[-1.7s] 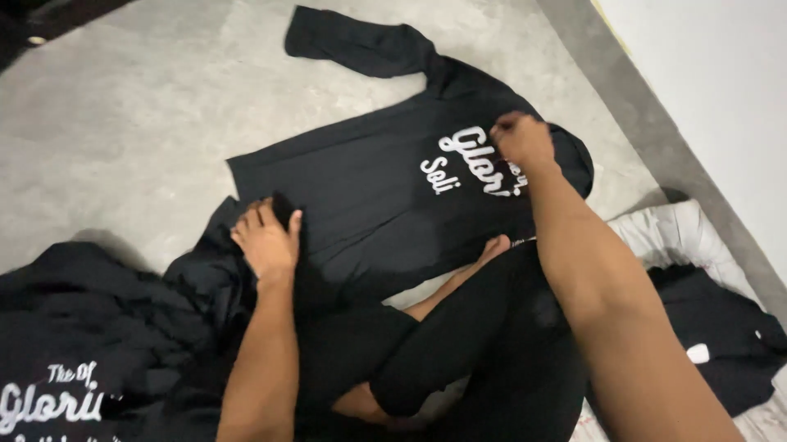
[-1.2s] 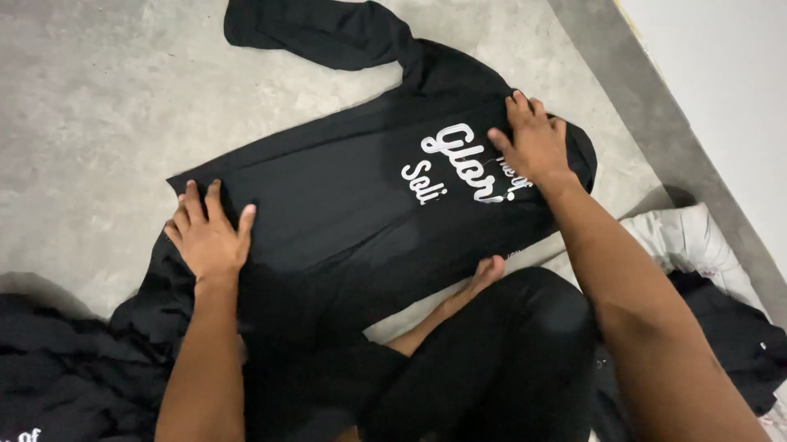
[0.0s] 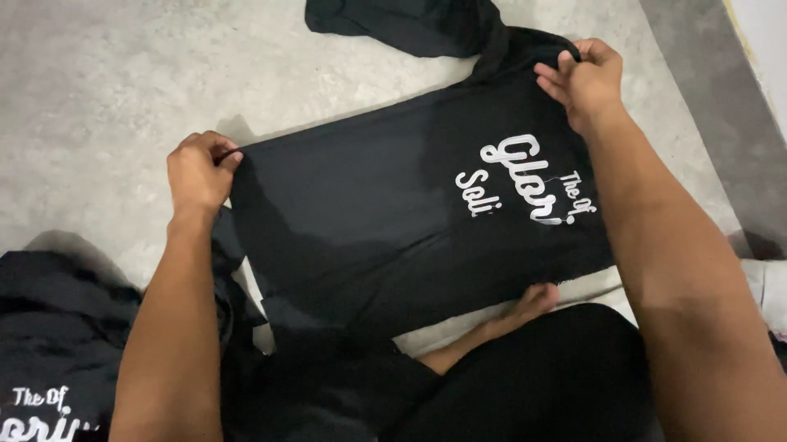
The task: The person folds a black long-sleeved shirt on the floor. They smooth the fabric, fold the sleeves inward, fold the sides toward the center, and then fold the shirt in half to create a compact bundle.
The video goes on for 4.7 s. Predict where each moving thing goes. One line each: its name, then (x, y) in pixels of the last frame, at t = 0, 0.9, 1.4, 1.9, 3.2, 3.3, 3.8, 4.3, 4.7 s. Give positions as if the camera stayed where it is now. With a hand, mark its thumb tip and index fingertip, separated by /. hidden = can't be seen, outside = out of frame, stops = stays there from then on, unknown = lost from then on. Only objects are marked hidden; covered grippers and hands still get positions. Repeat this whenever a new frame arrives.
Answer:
black long-sleeved shirt: (418, 209) (440, 253) (438, 248) (443, 258) (448, 254) (447, 249) (453, 260) (452, 255) (454, 249)
left hand: (237, 156)/(234, 148) (264, 265)/(260, 254) (273, 252)/(270, 247) (274, 271)/(272, 267) (252, 255)/(225, 248) (250, 256)/(228, 247) (254, 304)/(218, 272) (262, 313)/(207, 270) (265, 309)/(217, 262)
right hand: (565, 61)/(572, 52) (550, 150)/(566, 130) (511, 147)/(501, 129) (458, 225)/(463, 154) (546, 181)/(550, 167) (546, 186)/(540, 173) (597, 202)/(573, 189) (582, 205)/(577, 195) (581, 179)/(614, 165)

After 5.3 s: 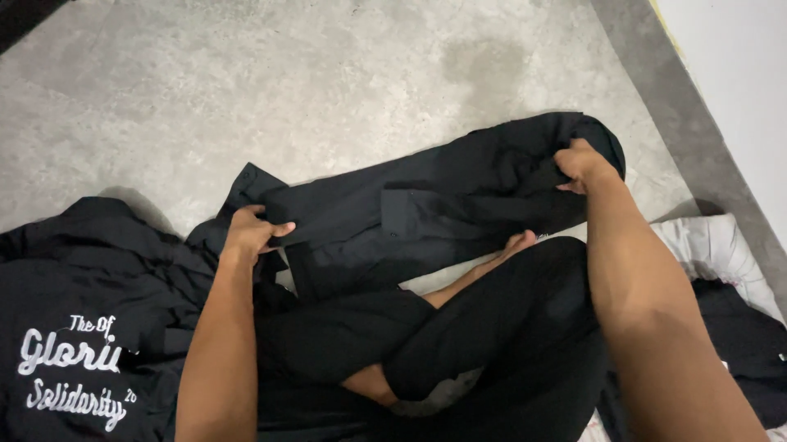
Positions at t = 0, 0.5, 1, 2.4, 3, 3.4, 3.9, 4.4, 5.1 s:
black long-sleeved shirt: (449, 206) (451, 207) (451, 209) (444, 189) (446, 188) (450, 190) (447, 191) (443, 196) (446, 205)
left hand: (295, 224)/(264, 208) (300, 216)/(266, 204) (297, 231)/(264, 194) (350, 222)/(332, 184) (348, 233)/(346, 231) (355, 235)/(354, 228) (361, 233)/(366, 219) (363, 240)/(358, 237) (362, 229)/(342, 182)
right hand: (543, 162)/(556, 154) (552, 163)/(565, 150) (566, 169)/(579, 158) (472, 151)/(477, 111) (553, 146)/(572, 117) (553, 149)/(572, 121) (473, 202)/(472, 182) (477, 194)/(477, 195) (441, 194)/(431, 156)

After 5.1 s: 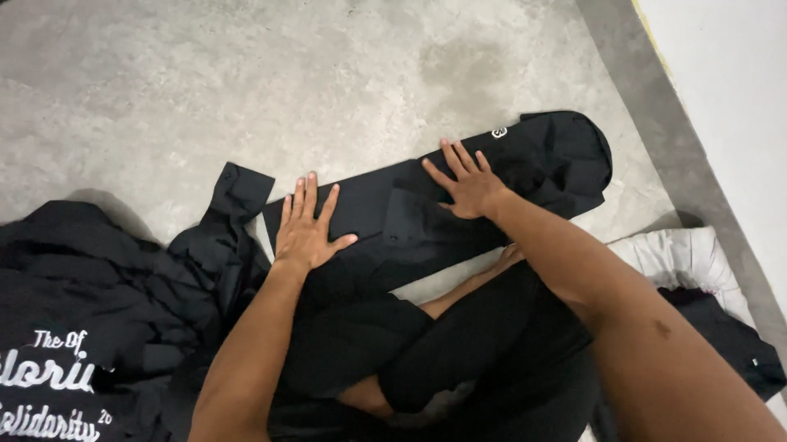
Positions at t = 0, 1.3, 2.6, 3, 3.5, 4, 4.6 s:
black long-sleeved shirt: (440, 211) (445, 205) (451, 191) (452, 186) (462, 185) (462, 194) (454, 193)
left hand: (356, 236)/(334, 187) (280, 204)/(271, 203) (305, 227)/(259, 184) (381, 205)/(371, 171) (399, 183)/(388, 168) (316, 246)/(336, 223) (324, 224)/(310, 193)
right hand: (436, 201)/(425, 162) (491, 162)/(535, 124) (465, 175)/(480, 118) (516, 135)/(534, 111) (510, 147)/(518, 127) (496, 162)/(492, 152) (501, 144)/(500, 142)

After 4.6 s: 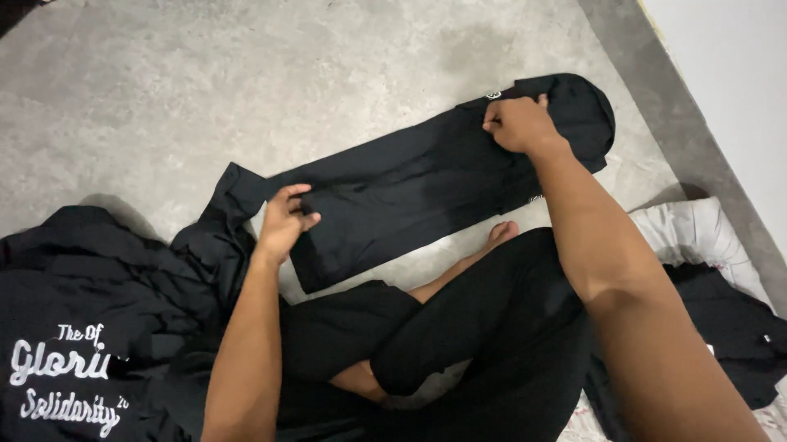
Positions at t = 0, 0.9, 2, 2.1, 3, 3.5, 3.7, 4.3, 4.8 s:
black long-sleeved shirt: (443, 178) (443, 179) (445, 177) (445, 177) (445, 177) (447, 159) (452, 148) stops
left hand: (316, 215)/(301, 186) (301, 206)/(279, 189) unknown
right hand: (488, 126)/(489, 124) (462, 126)/(477, 89) (486, 129)/(519, 101) (492, 125)/(529, 100) (489, 107)/(535, 80) (433, 134)/(449, 107) (446, 121)/(460, 95) (342, 218)/(347, 201) (344, 213)/(345, 201)

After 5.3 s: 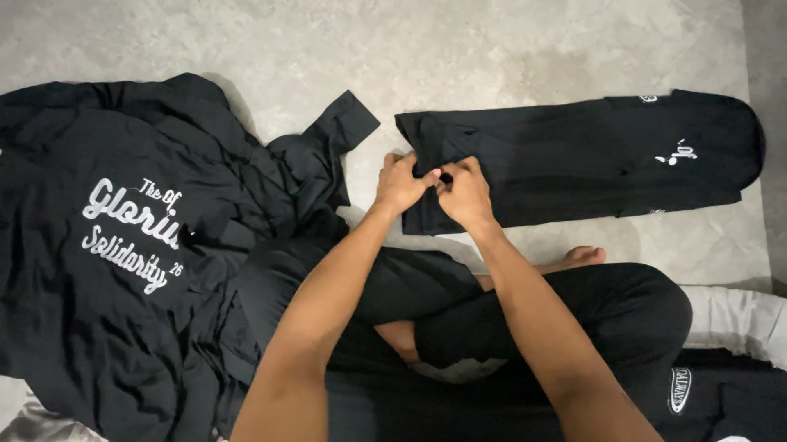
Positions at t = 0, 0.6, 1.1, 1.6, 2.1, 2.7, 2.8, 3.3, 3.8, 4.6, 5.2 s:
left hand: (437, 173)/(420, 158) (426, 169)/(404, 160) (437, 171)/(426, 161) (423, 179)/(430, 164) (432, 174)/(429, 170) (446, 174)/(450, 151) (447, 173)/(451, 151) (455, 166)/(451, 144) (472, 148)/(463, 119) (437, 177)/(426, 170) (428, 172)/(413, 162)
right hand: (441, 181)/(444, 171) (430, 188)/(432, 171) (430, 159)/(433, 164) (448, 165)/(464, 163) (465, 168)/(467, 166) (459, 176)/(474, 170) (455, 179)/(478, 159) (425, 209)/(443, 170) (422, 206)/(446, 171) (494, 168)/(494, 156) (460, 180)/(462, 172)

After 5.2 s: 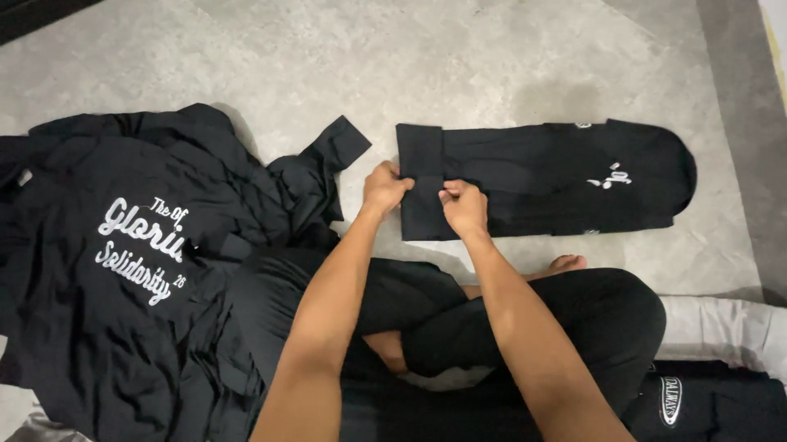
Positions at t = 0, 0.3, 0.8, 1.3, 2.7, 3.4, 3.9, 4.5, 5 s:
black long-sleeved shirt: (541, 179) (528, 180) (536, 179) (502, 179) (449, 176) (448, 172) (458, 177) (439, 174) (431, 167)
left hand: (413, 185)/(399, 176) (416, 178)/(401, 172) (417, 175)/(415, 169) (380, 175)/(386, 172) (384, 142)/(402, 162) (396, 139)/(403, 146) (419, 155)/(415, 157) (395, 159)/(388, 160) (381, 161)/(360, 156)
right hand: (444, 193)/(446, 185) (428, 174)/(429, 164) (461, 179)/(462, 178) (431, 175)/(435, 171) (436, 176)/(435, 173) (474, 167)/(481, 162) (498, 181)/(513, 175) (495, 171)/(503, 162) (494, 163)/(501, 147)

